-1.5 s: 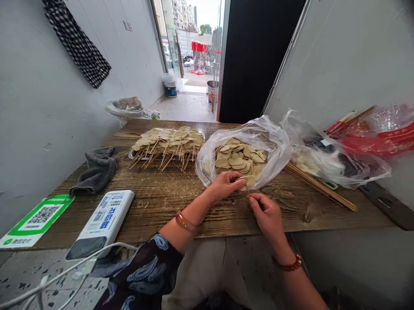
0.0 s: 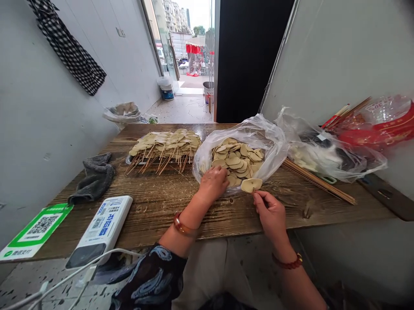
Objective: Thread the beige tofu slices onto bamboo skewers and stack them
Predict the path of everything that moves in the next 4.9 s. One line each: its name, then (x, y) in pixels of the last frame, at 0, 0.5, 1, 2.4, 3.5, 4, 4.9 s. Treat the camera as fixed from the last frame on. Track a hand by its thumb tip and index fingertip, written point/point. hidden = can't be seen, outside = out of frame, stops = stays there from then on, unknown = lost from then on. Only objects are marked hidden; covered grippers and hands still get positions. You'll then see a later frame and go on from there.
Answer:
bamboo skewer: (253, 191) (251, 192) (246, 195) (243, 197) (242, 196) (243, 195) (240, 191)
beige tofu slice: (251, 184) (249, 187) (244, 190) (240, 192) (239, 192) (241, 191) (237, 184)
left hand: (227, 181)/(226, 178) (226, 175)/(228, 171) (228, 172)/(228, 170) (232, 173)/(231, 172) (233, 171)/(229, 171) (232, 174)/(229, 173) (236, 173)/(237, 172)
right hand: (256, 196)/(251, 196) (254, 196)/(250, 198) (249, 199)/(246, 204) (245, 200)/(242, 205) stops

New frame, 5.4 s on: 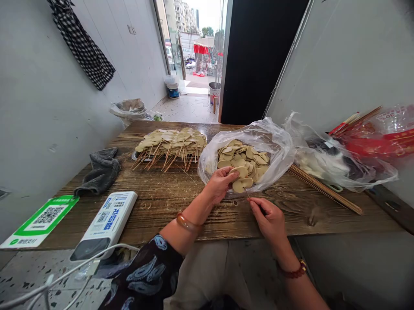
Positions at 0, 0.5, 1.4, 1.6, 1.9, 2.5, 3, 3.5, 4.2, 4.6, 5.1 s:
bamboo skewer: (245, 191) (249, 194) (264, 189) (264, 189) (264, 189) (263, 190) (261, 190) stops
beige tofu slice: (243, 184) (249, 192) (264, 187) (264, 187) (264, 187) (263, 187) (261, 188) stops
beige tofu slice: (239, 172) (247, 179) (263, 176) (263, 175) (263, 176) (261, 176) (261, 177) stops
beige tofu slice: hidden hidden hidden hidden hidden (230, 168) hidden hidden (224, 190) stops
left hand: (242, 173)/(243, 173) (251, 180)/(250, 182) (240, 190)/(240, 186) (240, 186)/(239, 186) (236, 175)/(238, 177) (230, 164)/(229, 164) (229, 178)/(232, 182) (226, 178)/(226, 179) (227, 176)/(227, 178) (233, 178)/(232, 180) (230, 177)/(229, 175)
right hand: (252, 202)/(246, 202) (253, 201)/(249, 203) (266, 198)/(261, 196) (266, 198)/(261, 196) (266, 198)/(260, 195) (265, 199)/(260, 196) (264, 199)/(258, 197) stops

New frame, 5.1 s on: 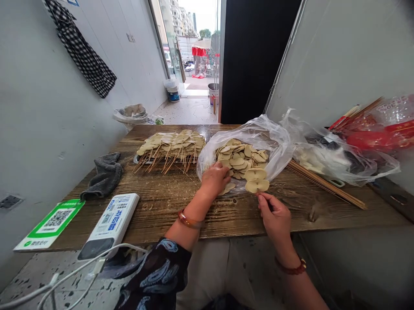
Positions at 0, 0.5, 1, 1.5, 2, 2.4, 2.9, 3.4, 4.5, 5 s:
bamboo skewer: (257, 188) (257, 188) (254, 189) (243, 195) stops
beige tofu slice: (257, 186) (257, 186) (253, 188) (243, 195) stops
beige tofu slice: (256, 175) (255, 175) (250, 177) (238, 184) (238, 184) (237, 184) (237, 184) (237, 184) stops
left hand: (230, 176)/(228, 174) (228, 164)/(226, 168) (229, 166)/(226, 163) (227, 164)/(225, 159) (223, 166)/(223, 160) (224, 166)/(223, 161) (227, 168)/(229, 166) (224, 166)/(222, 163) (226, 168)/(227, 167) (231, 170)/(231, 162)
right hand: (261, 198)/(255, 195) (261, 198)/(256, 195) (257, 200)/(252, 198) (249, 204)/(244, 207) stops

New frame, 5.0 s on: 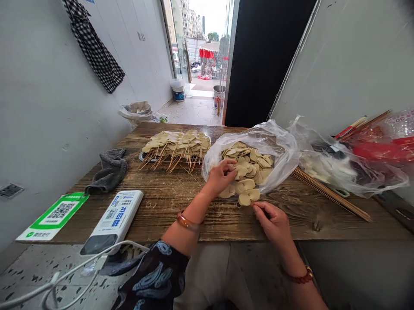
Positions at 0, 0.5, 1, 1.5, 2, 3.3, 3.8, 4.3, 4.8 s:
bamboo skewer: (250, 198) (251, 197) (247, 193) (248, 193) (251, 195) (259, 190) (249, 198) stops
beige tofu slice: (249, 197) (251, 197) (247, 191) (249, 192) (252, 195) (259, 190) (249, 198) stops
beige tofu slice: (245, 186) (246, 186) (242, 182) (245, 183) (249, 186) (257, 181) (245, 189) stops
beige tofu slice: (237, 171) (241, 170) (238, 170) (242, 173) (246, 176) (255, 172) (241, 180) stops
left hand: (238, 172)/(237, 165) (241, 171)/(243, 170) (240, 170)/(241, 169) (246, 174)/(246, 173) (250, 178)/(249, 177) (230, 162)/(228, 164) (230, 163)/(228, 162) (228, 161)/(227, 160) (230, 163)/(229, 162)
right hand: (255, 207)/(250, 208) (256, 207)/(249, 207) (255, 207)/(249, 206) (256, 206)/(250, 206) (257, 205)/(252, 205) (264, 201)/(257, 202) (256, 207)/(250, 210) stops

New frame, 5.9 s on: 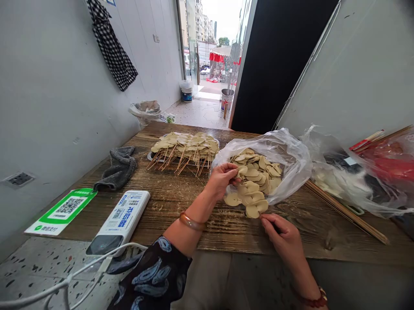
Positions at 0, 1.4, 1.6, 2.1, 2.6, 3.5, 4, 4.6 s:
bamboo skewer: (256, 207) (260, 203) (259, 202) (258, 203) (256, 202) (258, 201) (250, 197) (249, 186)
beige tofu slice: (257, 208) (261, 206) (261, 206) (259, 207) (258, 208) (260, 206) (252, 201) (251, 189)
beige tofu slice: (253, 198) (257, 197) (257, 197) (255, 198) (254, 198) (256, 196) (247, 192) (246, 180)
beige tofu slice: (248, 189) (253, 186) (253, 186) (251, 187) (250, 188) (253, 186) (244, 183) (243, 171)
beige tofu slice: (240, 171) (249, 175) (249, 175) (249, 175) (247, 177) (250, 178) (241, 174) (238, 163)
left hand: (242, 170)/(237, 169) (247, 173)/(246, 173) (250, 176)/(248, 178) (250, 176)/(248, 178) (250, 176)/(245, 184) (244, 169)/(247, 175) (243, 170)/(241, 175) (229, 159)/(243, 168)
right hand: (263, 220)/(258, 220) (266, 219)/(260, 218) (266, 219)/(260, 218) (266, 219)/(260, 219) (265, 220)/(259, 220) (266, 218)/(260, 216) (261, 218)/(256, 217) (258, 208)/(252, 205)

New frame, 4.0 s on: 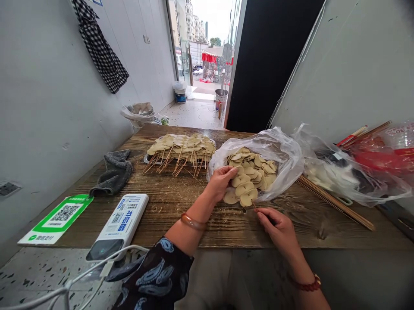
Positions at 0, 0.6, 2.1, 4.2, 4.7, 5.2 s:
bamboo skewer: (248, 195) (246, 184) (230, 191) hidden hidden hidden
beige tofu slice: (249, 198) (248, 187) (231, 198) hidden hidden hidden
beige tofu slice: (245, 189) (243, 178) (231, 189) hidden hidden hidden
beige tofu slice: (241, 181) (240, 169) (230, 180) hidden hidden hidden
beige tofu slice: (237, 172) (234, 163) (225, 168) hidden hidden hidden
left hand: (240, 169)/(238, 174) (225, 159)/(240, 166) (225, 161)/(229, 164) (226, 167)/(232, 171) (227, 161)/(228, 162) (229, 164)/(229, 165)
right hand: (259, 214)/(253, 213) (255, 204)/(250, 202) (236, 206)/(233, 203) (181, 174)/(180, 176) (311, 187)/(306, 187) (307, 186)/(307, 184)

